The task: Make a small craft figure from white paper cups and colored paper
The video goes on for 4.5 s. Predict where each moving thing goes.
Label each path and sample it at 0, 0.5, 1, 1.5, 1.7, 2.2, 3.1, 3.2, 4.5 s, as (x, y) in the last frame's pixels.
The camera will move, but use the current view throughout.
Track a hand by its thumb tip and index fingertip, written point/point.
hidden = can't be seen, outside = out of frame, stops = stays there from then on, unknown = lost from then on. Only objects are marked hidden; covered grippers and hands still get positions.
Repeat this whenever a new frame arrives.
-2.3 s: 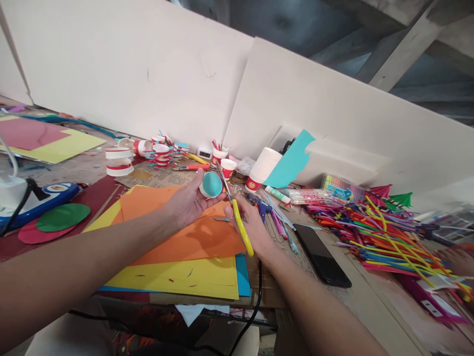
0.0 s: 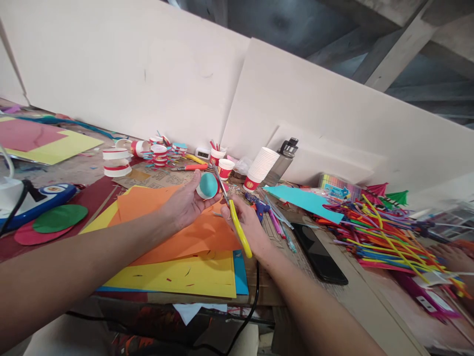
cut-down paper cup with teal paper disc: (208, 185) (208, 185) (208, 196) (212, 209) (218, 206) (210, 193) (219, 195) (218, 200) (219, 189)
scissors with yellow and red handles: (232, 206) (232, 205) (237, 202) (234, 200) (240, 198) (242, 200) stops
left hand: (199, 169)/(213, 176) (201, 170)/(212, 177) (202, 172)/(215, 180) (214, 185)/(219, 190) (213, 182)/(222, 192) (209, 171)/(216, 181) (223, 188)/(219, 189) (231, 204)/(223, 195) (212, 183)/(222, 183)
right hand: (219, 209)/(223, 212) (218, 210)/(226, 215) (225, 205)/(226, 205) (222, 198)/(222, 197) (225, 198)/(226, 198) (229, 202)/(229, 193) (226, 205)/(234, 191) (223, 208)/(234, 192) (230, 201)/(235, 192)

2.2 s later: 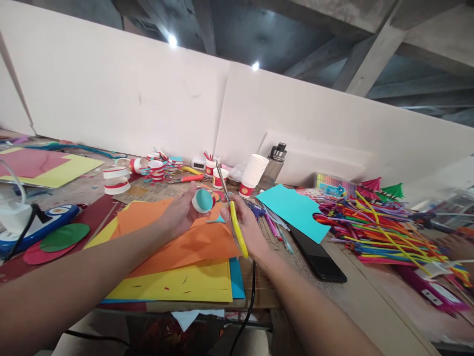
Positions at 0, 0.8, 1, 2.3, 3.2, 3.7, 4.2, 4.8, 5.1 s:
cut-down paper cup with teal paper disc: (203, 201) (210, 203) (209, 207) (212, 197) (208, 196) (195, 189) (213, 202) (214, 201) (176, 167)
scissors with yellow and red handles: (232, 205) (233, 204) (232, 207) (235, 206) (238, 203) (233, 208) (241, 203) (224, 210) (217, 212)
left hand: (200, 181)/(208, 190) (213, 195)/(211, 197) (221, 210)/(215, 202) (205, 192)/(214, 190) (201, 188)/(208, 191) (191, 182)/(199, 183) (210, 196)/(216, 194) (210, 197)/(217, 189) (170, 160)/(177, 163)
right hand: (219, 208)/(220, 199) (217, 211)/(225, 198) (214, 214)/(224, 198) (221, 207)/(226, 198) (225, 204)/(226, 201) (222, 208)/(225, 209) (225, 207)/(230, 199) unknown

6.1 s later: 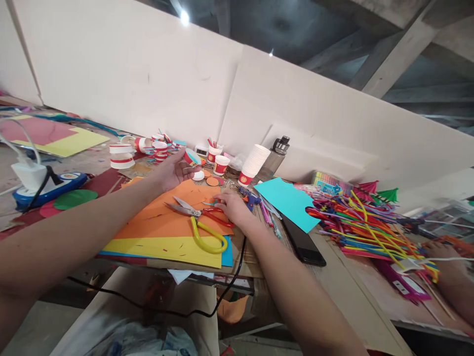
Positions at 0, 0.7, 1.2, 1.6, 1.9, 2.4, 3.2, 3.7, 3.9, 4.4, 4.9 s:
cut-down paper cup with teal paper disc: (192, 158) (190, 159) (193, 160) (191, 159) (193, 159) (191, 159) (185, 155) (177, 152) (169, 146) (201, 162) (200, 160)
scissors with yellow and red handles: (196, 219) (196, 219) (196, 219) (196, 219) (196, 219) (196, 219) (198, 216) (201, 214) (213, 194) (226, 180) (221, 183)
small teal paper scrap: (216, 201) hidden hidden hidden (215, 199) (174, 232) hidden hidden hidden hidden hidden
left hand: (186, 147)/(190, 157) (185, 151)/(192, 154) (188, 153)/(192, 156) (188, 151)/(191, 156) (187, 150)/(192, 156) (186, 153)/(192, 156) (179, 149)/(188, 149) (171, 146)/(182, 146) (164, 139)/(176, 141) (198, 161)/(202, 154) (198, 160)/(199, 157)

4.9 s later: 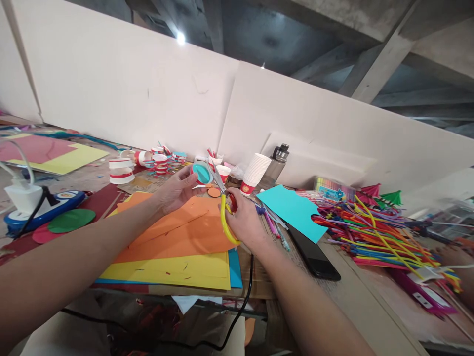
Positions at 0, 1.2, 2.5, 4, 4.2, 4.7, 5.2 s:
left hand: (200, 173)/(200, 170) (198, 173)/(202, 171) (189, 167)/(202, 171) (186, 162)/(199, 167) (187, 165)/(202, 173) (186, 160)/(200, 174) (190, 164)/(201, 168)

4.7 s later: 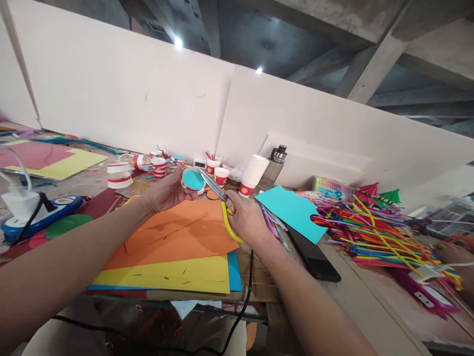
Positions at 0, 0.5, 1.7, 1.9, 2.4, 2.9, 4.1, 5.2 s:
left hand: (183, 164)/(198, 176) (188, 167)/(198, 171) (184, 169)/(197, 178) (187, 171)/(198, 181) (187, 168)/(197, 179) (186, 165)/(202, 168) (187, 166)/(198, 175) (187, 167)/(198, 178)

